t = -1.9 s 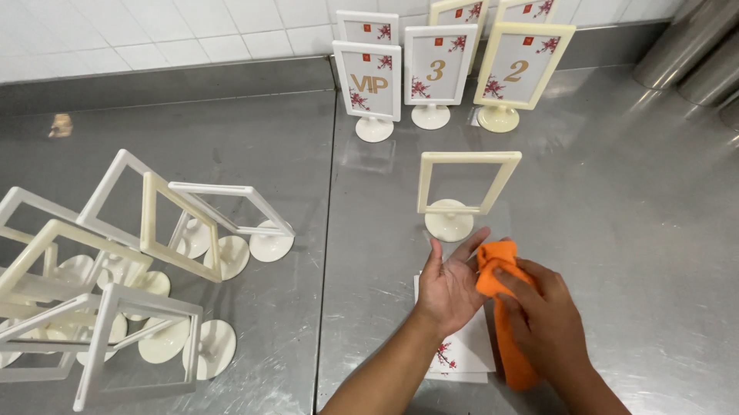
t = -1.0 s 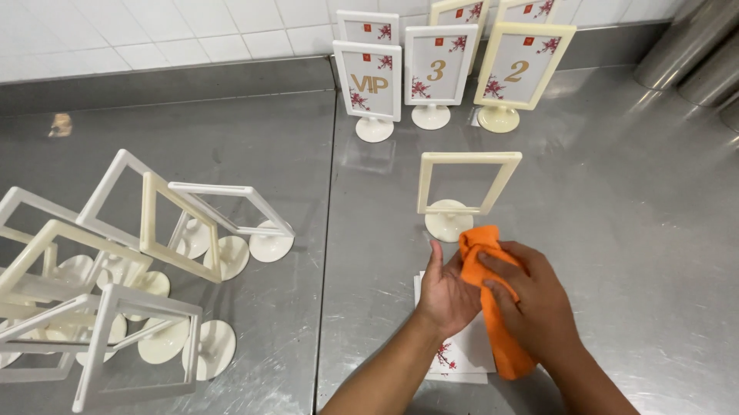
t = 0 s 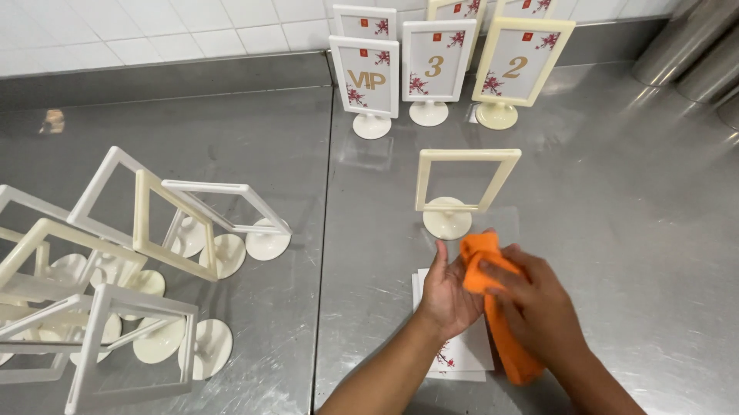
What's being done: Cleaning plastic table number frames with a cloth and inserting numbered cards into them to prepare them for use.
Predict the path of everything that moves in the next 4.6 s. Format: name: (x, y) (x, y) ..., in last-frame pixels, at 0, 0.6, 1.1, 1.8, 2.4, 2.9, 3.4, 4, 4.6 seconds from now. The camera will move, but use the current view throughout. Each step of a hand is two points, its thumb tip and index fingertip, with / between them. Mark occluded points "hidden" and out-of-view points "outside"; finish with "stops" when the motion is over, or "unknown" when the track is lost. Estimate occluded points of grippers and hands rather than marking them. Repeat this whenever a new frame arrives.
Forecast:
orange cloth: (497, 297) (591, 293) (616, 298) (616, 298) (598, 292) (481, 266) (488, 269) (476, 275) (464, 294)
clear plastic sheet: (482, 256) (470, 267) (486, 274) (476, 270) (471, 262) (482, 259) (480, 264) (478, 250) (473, 257)
left hand: (439, 238)/(496, 232) (429, 233)/(485, 223) (475, 257)/(486, 233) (430, 240)/(493, 238) (424, 234)/(482, 226) (441, 238)/(505, 237) (434, 242)/(488, 231) (433, 236)/(495, 233) (436, 238)/(482, 222)
right hand: (498, 291)/(486, 265) (591, 263)/(582, 247) (510, 303)/(525, 294) (433, 327)/(454, 280) (594, 277)/(592, 246) (455, 292)/(463, 258) (490, 263)/(496, 238) (485, 283)/(477, 250) (473, 301)/(457, 286)

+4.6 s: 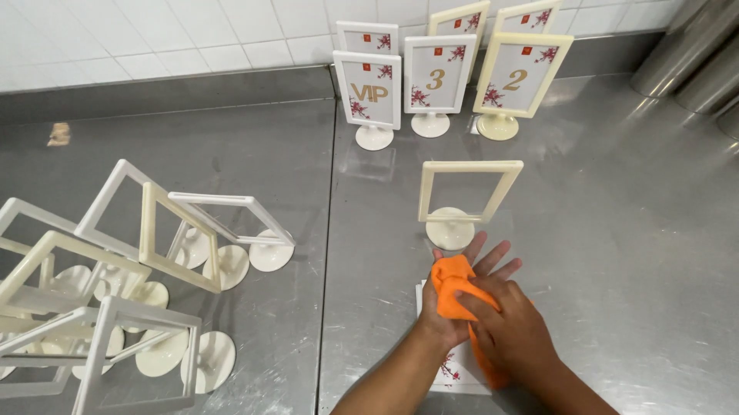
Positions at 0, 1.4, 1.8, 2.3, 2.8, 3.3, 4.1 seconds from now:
orange cloth: (468, 305) (480, 315) (511, 308) (522, 286) (508, 292) (506, 306) (588, 304)
clear plastic sheet: (476, 267) (475, 258) (480, 276) (488, 278) (498, 277) (492, 274) (489, 267)
left hand: (439, 249)/(484, 233) (433, 247)/(484, 235) (439, 248)/(494, 239) (445, 255)/(498, 240) (452, 255)/(503, 244) (449, 253)/(495, 241) (463, 257)/(490, 235)
right hand: (477, 312)/(460, 298) (495, 320)/(478, 294) (523, 299)/(510, 271) (537, 279)/(523, 247) (521, 290)/(503, 262) (514, 309)/(496, 279) (570, 282)/(573, 255)

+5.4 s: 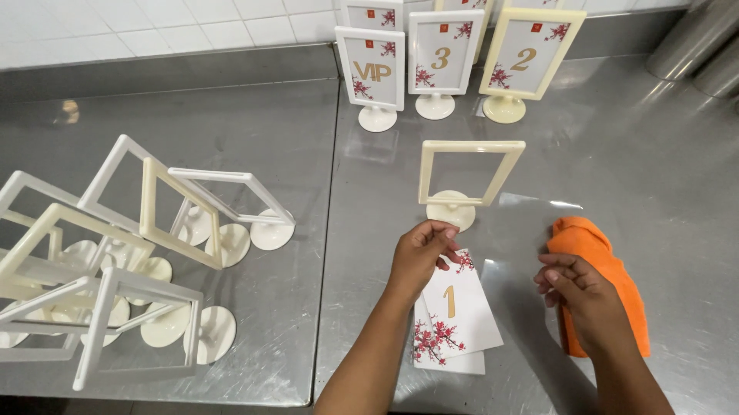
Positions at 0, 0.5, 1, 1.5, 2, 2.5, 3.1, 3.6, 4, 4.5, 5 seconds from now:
clear plastic sheet: (533, 236) (520, 243) (542, 220) (506, 191) (503, 190) (501, 193) (501, 191) (492, 194) (467, 205) (469, 196) (470, 183)
cream plastic frame stand: (469, 174) (470, 172) (423, 189) (434, 220) (436, 219) (435, 220) (437, 220) (436, 219) (438, 219) (454, 207) (464, 187)
left hand: (452, 231)/(457, 234) (435, 203)/(417, 178) (372, 199)/(378, 191) (379, 219)/(389, 211) (382, 219)/(392, 212) (382, 221)/(392, 211) (382, 220)/(392, 212) (382, 220)/(391, 211) (381, 220)/(390, 212) (397, 211)/(404, 214) (429, 202)/(430, 195)
right hand: (552, 272)/(541, 261) (531, 269)/(525, 267) (561, 244)/(564, 243) (543, 182)/(550, 179) (541, 176)/(550, 173) (539, 179)/(547, 177) (543, 177)/(550, 175) (535, 182)/(541, 180) (511, 197)/(514, 192) (527, 183)/(607, 125) (540, 165)/(574, 114)

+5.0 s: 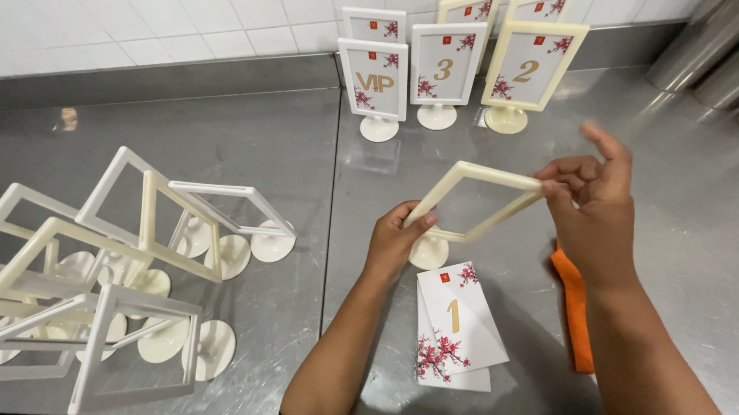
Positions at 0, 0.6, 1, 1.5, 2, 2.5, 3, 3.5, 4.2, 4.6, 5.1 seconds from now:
orange cloth: (577, 305) (577, 305) (577, 305) (577, 305) (577, 305) (577, 305) (577, 305) (593, 313) (467, 288) (481, 288) (473, 315)
clear plastic sheet: (478, 201) (482, 189) (473, 200) (473, 200) (471, 172) stops
cream plastic frame stand: (471, 204) (480, 190) (471, 200) (472, 200) (470, 173) stops
floral number 1 card: (460, 316) (460, 316) (460, 316) (460, 316) (460, 316) (451, 326) (458, 293) (484, 272) (482, 267) (487, 271) (481, 269)
left hand: (434, 216)/(435, 209) (441, 203)/(438, 206) (436, 219)/(436, 216) (428, 232)/(419, 215) (434, 227)/(411, 199) (439, 291)/(435, 279) (440, 243)/(447, 236) (444, 243)/(513, 238) (449, 237)/(502, 238) (445, 239)/(500, 241) (442, 239)/(505, 246)
right hand: (549, 182)/(583, 132) (498, 199)/(509, 180) (473, 214)/(474, 205) (492, 224)/(496, 213) (491, 216)/(516, 185) (473, 290)/(475, 285) (500, 267)/(492, 260) (550, 270)/(565, 250) (468, 295)/(453, 258) (501, 287)/(480, 264) (485, 311)/(461, 291)

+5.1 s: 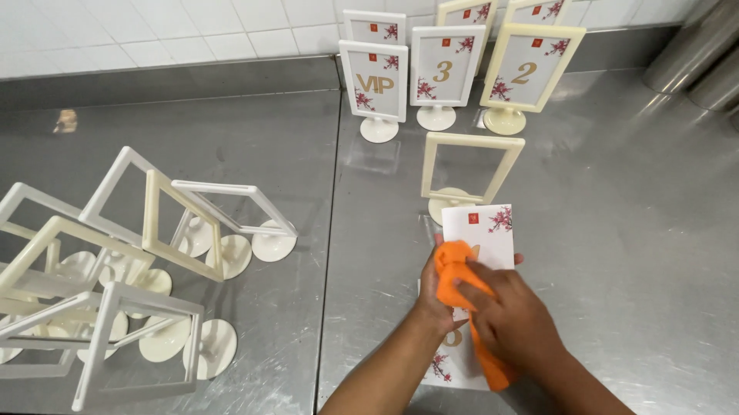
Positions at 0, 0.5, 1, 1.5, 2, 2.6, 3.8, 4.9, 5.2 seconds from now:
orange cloth: (471, 302) (466, 315) (475, 318) (474, 288) (475, 265) (505, 273) (594, 287) (575, 285) (481, 285)
floral number 1 card: (479, 261) (470, 253) (466, 248) (476, 256) (475, 257) (481, 259) (490, 255) (474, 257) (481, 262)
left hand: (441, 233)/(502, 239) (427, 234)/(488, 229) (424, 234)/(483, 226) (437, 235)/(497, 232) (436, 232)/(484, 226) (452, 238)/(495, 229) (476, 245)/(479, 237) (432, 233)/(490, 218) (441, 235)/(498, 226)
right hand: (483, 303)/(460, 284) (484, 318)/(453, 298) (497, 319)/(464, 301) (489, 284)/(463, 267) (479, 261)/(463, 238) (523, 273)/(503, 249) (507, 299)/(521, 283) (584, 266)/(583, 241) (480, 292)/(479, 253)

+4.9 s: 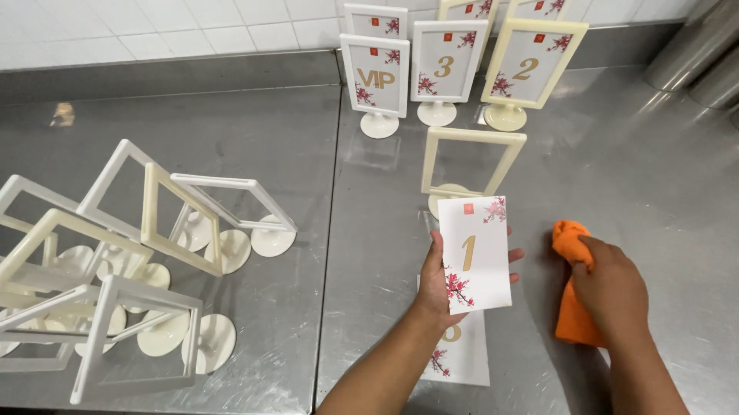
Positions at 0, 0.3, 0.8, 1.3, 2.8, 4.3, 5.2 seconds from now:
orange cloth: (575, 284) (482, 282) (485, 283) (476, 301) (484, 274) (469, 309) (579, 281)
left hand: (434, 230)/(492, 215) (443, 232)/(499, 223) (439, 234)/(496, 237) (435, 236)/(493, 231) (442, 233)/(498, 233) (446, 233)/(495, 230) (474, 241)/(482, 237)
right hand: (584, 264)/(583, 239) (481, 289)/(480, 250) (497, 288)/(487, 262) (490, 310)/(470, 287) (499, 278)/(479, 257) (486, 319)/(461, 298) (552, 264)/(548, 238)

